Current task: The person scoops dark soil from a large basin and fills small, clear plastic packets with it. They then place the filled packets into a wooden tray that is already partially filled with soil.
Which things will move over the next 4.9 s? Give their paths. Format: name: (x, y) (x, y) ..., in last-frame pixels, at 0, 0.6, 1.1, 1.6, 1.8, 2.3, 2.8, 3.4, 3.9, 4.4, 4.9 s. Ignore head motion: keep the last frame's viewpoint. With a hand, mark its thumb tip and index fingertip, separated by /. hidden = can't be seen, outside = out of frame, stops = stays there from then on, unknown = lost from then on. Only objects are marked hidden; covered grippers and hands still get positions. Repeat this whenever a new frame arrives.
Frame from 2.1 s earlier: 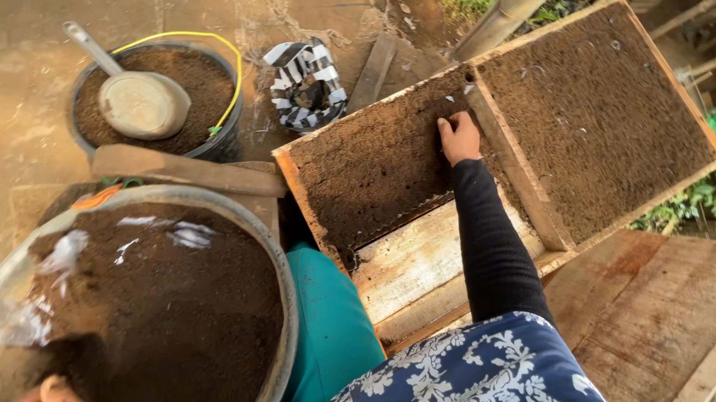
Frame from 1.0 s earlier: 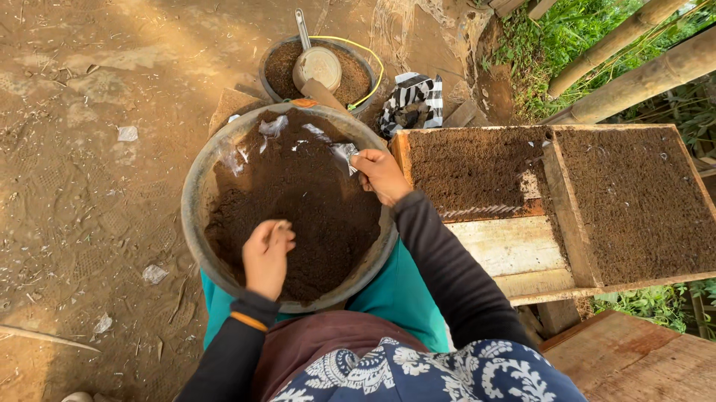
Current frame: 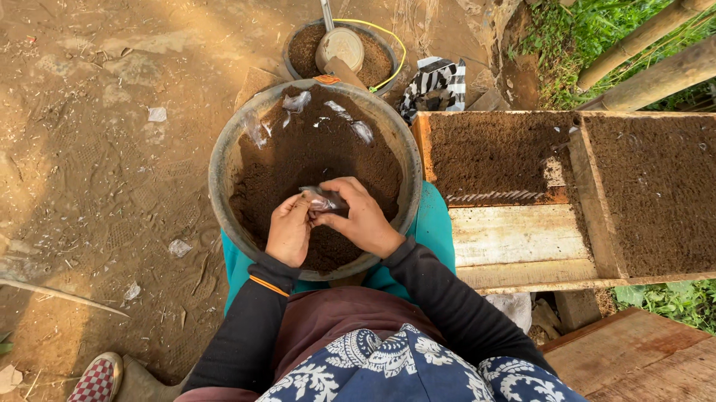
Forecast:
small clear plastic packet: (323, 201) (285, 190) (318, 196) (322, 204) (324, 203) (317, 217) (305, 212) (305, 207) (301, 209) (313, 203) (397, 162)
left hand: (309, 204)/(320, 207) (267, 192)/(274, 180) (317, 211)/(317, 204) (323, 210)/(329, 220) (323, 205)/(330, 221) (304, 195)/(320, 203) (280, 190)/(302, 204) (282, 192)/(306, 197) (279, 187)/(298, 201) (281, 189)/(298, 198) (305, 180)/(315, 185)
right hand: (324, 214)/(325, 199) (294, 230)/(292, 214) (334, 167)/(334, 159) (343, 191)/(341, 175) (348, 202)/(339, 197) (328, 231)/(324, 211) (327, 221)/(329, 209) (326, 204)/(314, 193) (314, 253)/(305, 239) (314, 181)/(317, 171) (395, 172)/(404, 166)

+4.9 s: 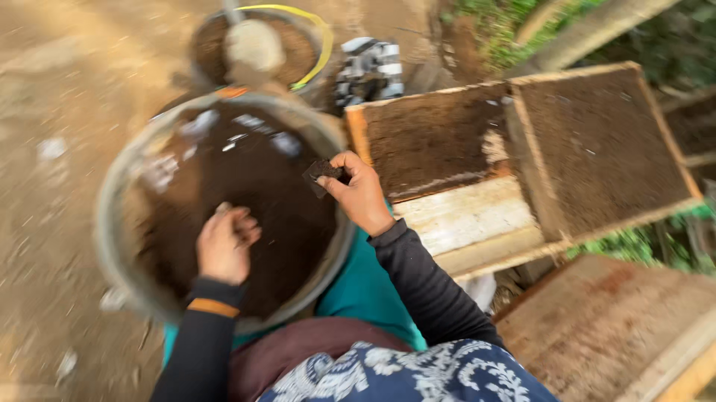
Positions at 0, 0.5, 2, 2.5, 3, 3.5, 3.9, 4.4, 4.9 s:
small clear plastic packet: (322, 176) (517, 127) hidden hidden hidden hidden hidden hidden hidden
small clear plastic packet: hidden hidden (278, 185) (251, 245) (234, 246) (202, 243) (203, 235) (204, 235) (181, 249)
left hand: (227, 211)/(240, 214) (203, 209)/(203, 205) (227, 246)/(244, 240) (252, 256)/(259, 265) (235, 254)/(240, 256) (205, 250)/(217, 251) (205, 250)/(216, 249) (199, 248)/(218, 248) (194, 254)/(206, 262)
right hand: (323, 188)/(330, 180) (511, 137)/(522, 138) (292, 183)/(295, 186) (275, 235)/(273, 236) (255, 252)/(249, 249) (213, 245)/(210, 239) (217, 235)/(211, 232) (229, 234)/(217, 228) (196, 250)/(192, 251)

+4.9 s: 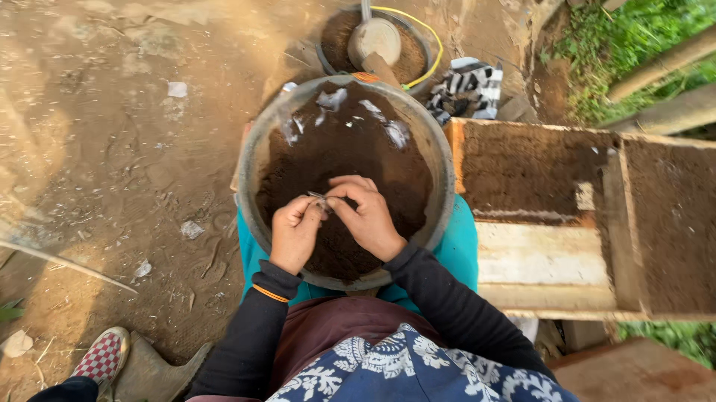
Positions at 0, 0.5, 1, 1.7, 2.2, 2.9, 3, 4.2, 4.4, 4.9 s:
small clear plastic packet: (319, 201) (324, 202) (325, 203) (356, 206) (355, 209) (335, 197) (339, 197) (333, 194) (343, 200) (348, 204)
left hand: (324, 209)/(330, 219) (316, 205)/(323, 205) (315, 202)/(322, 196) (350, 216)/(350, 216) (359, 219)/(359, 214) (331, 194)/(339, 191) (333, 193)/(341, 187) (331, 200)/(341, 196) (332, 204)/(341, 199) (346, 212)/(355, 216)
right hand: (334, 205)/(331, 205) (329, 223)/(335, 185) (354, 202)/(356, 191) (385, 174)/(382, 166) (386, 193)/(385, 173) (349, 252)/(364, 234) (333, 267)/(340, 237) (333, 253)/(339, 229) (356, 207)/(359, 196) (369, 225)/(361, 221)

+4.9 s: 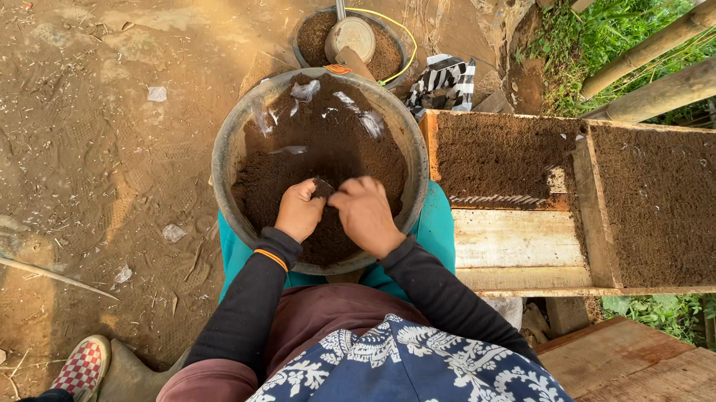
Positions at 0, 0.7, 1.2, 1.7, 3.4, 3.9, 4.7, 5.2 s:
small clear plastic packet: (322, 190) (298, 207) (308, 203) (305, 200) (510, 174) (587, 144) hidden hidden
left hand: (322, 199)/(331, 203) (290, 176)/(306, 190) (280, 193)/(300, 198) (287, 185)/(301, 192) (276, 183)/(272, 184) unknown
right hand: (342, 207)/(334, 204) (320, 230)/(324, 208) (332, 165)/(337, 155) (323, 208)/(307, 197) (512, 178)/(522, 174) (587, 154)/(591, 153) (569, 98)/(584, 88) (372, 125)/(378, 130)

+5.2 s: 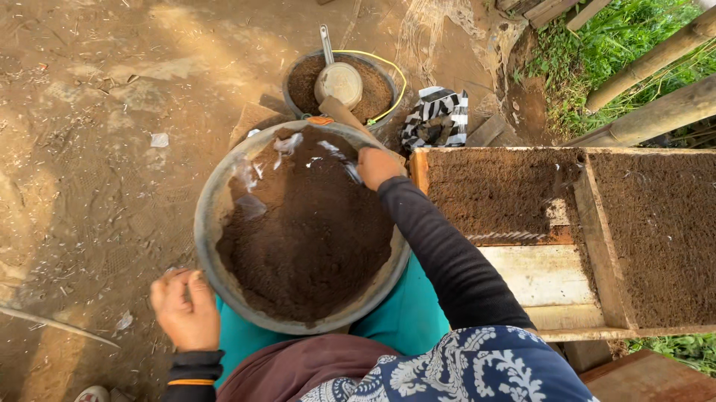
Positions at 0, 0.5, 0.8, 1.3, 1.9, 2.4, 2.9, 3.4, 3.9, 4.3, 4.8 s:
small clear plastic packet: hidden (337, 232) (303, 262) (300, 278) (248, 267) (309, 253) (301, 251) (287, 249) (301, 244) (303, 250) (270, 263)
left hand: (197, 282)/(202, 283) (322, 267)/(327, 256) (306, 269)/(310, 277) (301, 283)/(301, 269) (224, 265)/(236, 257) (306, 268)/(307, 262) (303, 266)/(314, 262) (278, 245)/(288, 237) (299, 253)/(308, 243) (297, 251)/(297, 242) (258, 236)/(275, 250)
right hand: (360, 172)/(366, 176) (355, 230)/(356, 235) (330, 258)/(326, 254) (310, 282)/(304, 278) (294, 286)/(295, 275) (322, 227)/(323, 216) (319, 243)/(315, 229) (303, 300)/(310, 270) (308, 234)/(305, 221) (316, 280)/(313, 274) (302, 269)/(311, 246)

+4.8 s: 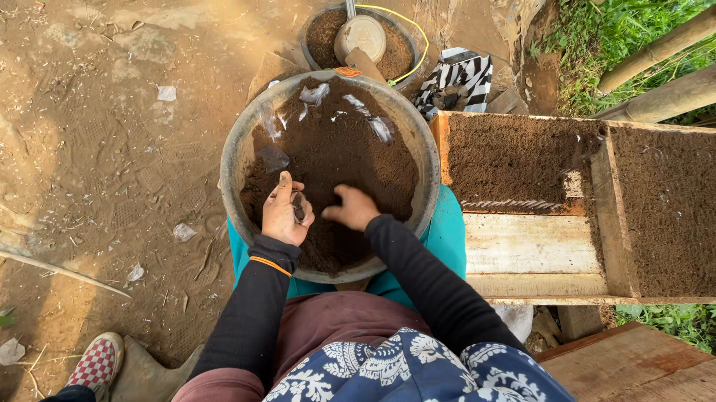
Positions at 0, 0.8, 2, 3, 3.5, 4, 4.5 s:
small clear plastic packet: (299, 208) (313, 200) (325, 192) (615, 157) (584, 163) hidden hidden
left hand: (288, 179)/(304, 195) (291, 189)/(312, 193) (294, 169)/(322, 173) unknown
right hand: (325, 220)/(333, 198) (338, 195)/(330, 178) (332, 189)/(351, 173) (616, 163)/(627, 162) (596, 163)/(602, 154) (602, 173)/(609, 167) (348, 159)/(339, 150)

